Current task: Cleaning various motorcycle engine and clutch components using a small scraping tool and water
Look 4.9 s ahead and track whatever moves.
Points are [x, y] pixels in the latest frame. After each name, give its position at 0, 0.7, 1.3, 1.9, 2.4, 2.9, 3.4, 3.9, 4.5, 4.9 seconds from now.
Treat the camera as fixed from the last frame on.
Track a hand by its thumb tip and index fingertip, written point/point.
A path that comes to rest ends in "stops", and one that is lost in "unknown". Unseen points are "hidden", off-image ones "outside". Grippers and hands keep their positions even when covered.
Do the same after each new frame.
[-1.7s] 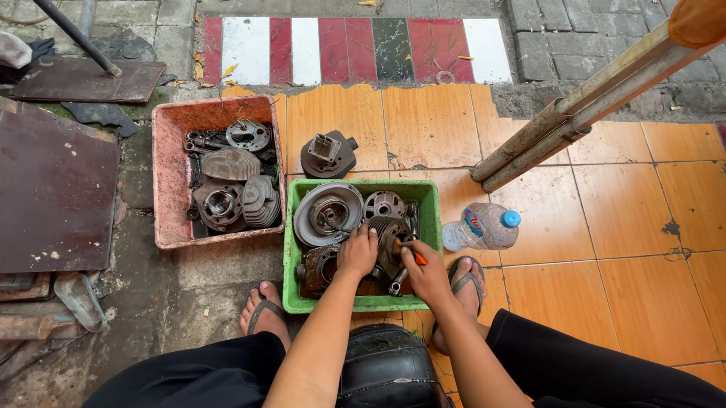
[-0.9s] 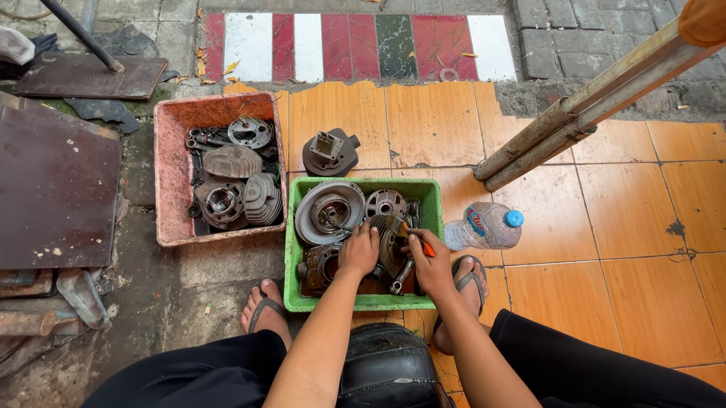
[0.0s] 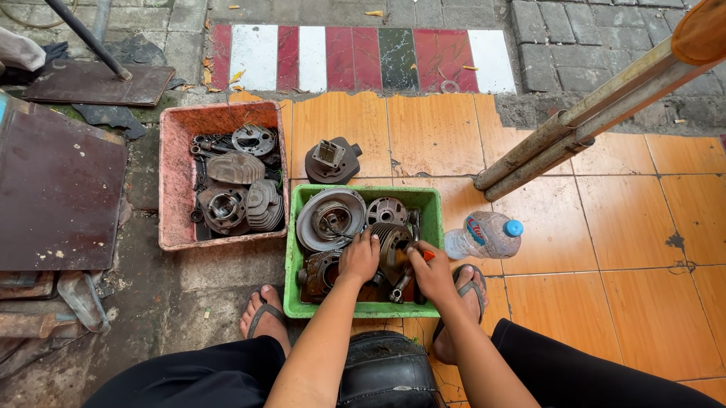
orange-handled brush: [421, 252] [419, 253] [415, 260] [426, 285] [429, 301] [416, 280] [412, 269] [408, 279] [423, 240] [408, 235]
right hand: [414, 249]/[403, 256] [413, 247]/[404, 249] [427, 258]/[416, 256] [425, 280]/[416, 281] [427, 289]/[416, 289] [413, 275]/[404, 273] [408, 265]/[407, 271] [404, 277]/[402, 281] [413, 244]/[417, 246] [403, 241]/[403, 240]

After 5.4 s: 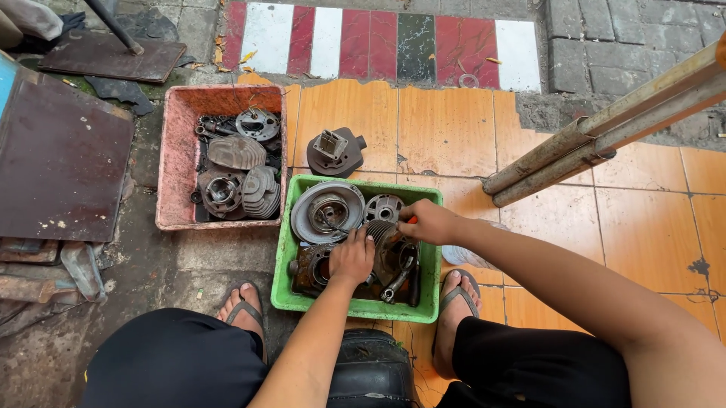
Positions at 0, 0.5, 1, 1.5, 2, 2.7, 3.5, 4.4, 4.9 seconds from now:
orange-handled brush: [405, 227] [398, 225] [399, 214] [397, 219] [393, 252] [394, 257] [394, 253] [394, 259] [403, 238]
right hand: [398, 224]/[401, 230] [388, 224]/[388, 229] [390, 215]/[392, 224] [390, 221]/[392, 228] [396, 262]/[397, 259] [399, 275]/[404, 271] [400, 274]/[406, 270] [395, 274]/[399, 270] [393, 237]/[402, 240]

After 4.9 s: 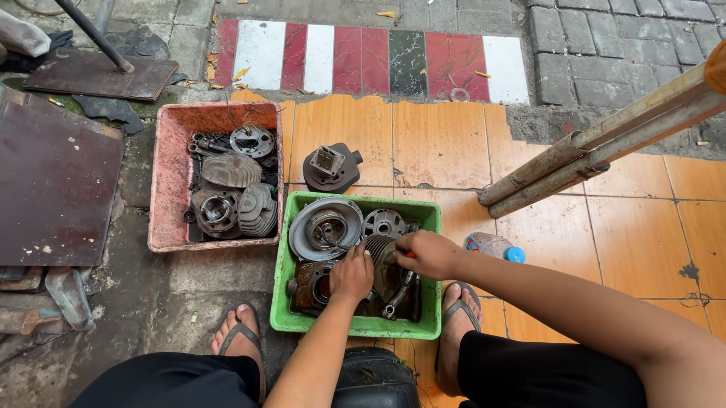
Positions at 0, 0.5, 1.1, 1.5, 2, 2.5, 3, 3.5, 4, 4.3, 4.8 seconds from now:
orange-handled brush: [406, 256] [402, 245] [401, 249] [405, 254] [396, 261] [397, 263] [399, 272] [394, 276] [392, 276] [409, 247] [406, 246]
right hand: [396, 255]/[405, 258] [394, 243]/[397, 245] [399, 249]/[402, 249] [399, 259]/[401, 259] [386, 268]/[387, 264] [389, 268]/[390, 268] [393, 280]/[396, 279] [389, 285]/[396, 283] [386, 285]/[404, 285] [403, 252]/[411, 257] [392, 245]/[395, 247]

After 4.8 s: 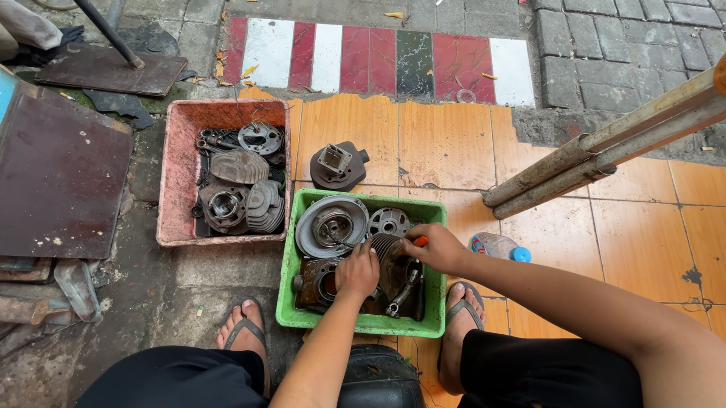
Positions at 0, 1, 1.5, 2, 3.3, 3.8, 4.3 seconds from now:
orange-handled brush: [413, 244] [408, 285] [411, 309] [408, 308] [405, 279] [406, 254] [417, 276]
right hand: [400, 242]/[402, 244] [406, 300]/[411, 293] [410, 315]/[416, 311] [402, 311]/[410, 305] [410, 297]/[418, 292] [410, 271]/[414, 270] [405, 279]/[410, 277]

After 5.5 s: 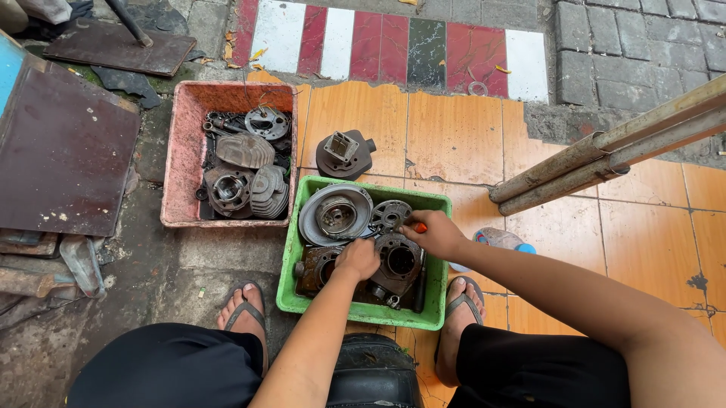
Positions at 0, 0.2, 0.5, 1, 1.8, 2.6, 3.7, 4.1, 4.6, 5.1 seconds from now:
orange-handled brush: [413, 228] [405, 225] [397, 221] [396, 228] [404, 231] [416, 229] [433, 289] [428, 282] [431, 273] [427, 280]
right hand: [402, 231]/[405, 227] [396, 225]/[400, 225] [392, 220]/[395, 226] [388, 230]/[396, 235] [396, 234]/[401, 236] [410, 232]/[420, 241] [426, 291]/[431, 288] [427, 292]/[433, 288] [434, 288]/[441, 284] [426, 292]/[433, 288]

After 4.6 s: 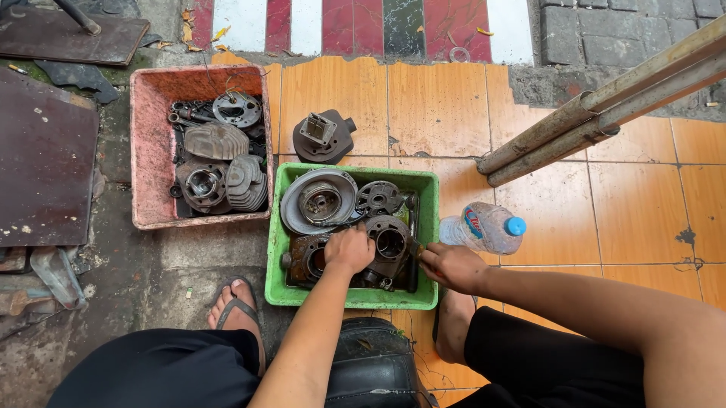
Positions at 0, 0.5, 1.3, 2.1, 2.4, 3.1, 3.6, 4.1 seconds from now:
orange-handled brush: [420, 254] [416, 261] [417, 257] [416, 270] [419, 233] [342, 205] [370, 214] [361, 212]
clear plastic bottle with blue cap: [483, 229] [483, 229] [483, 229] [483, 229] [483, 229] [472, 240] [475, 169] [425, 142]
right hand: [424, 268]/[431, 263] [416, 273]/[423, 268] [422, 272]/[425, 265] [420, 283]/[421, 275] [411, 238]/[415, 231] [476, 238]/[466, 213] [489, 160]/[498, 141] [431, 188]/[435, 163]

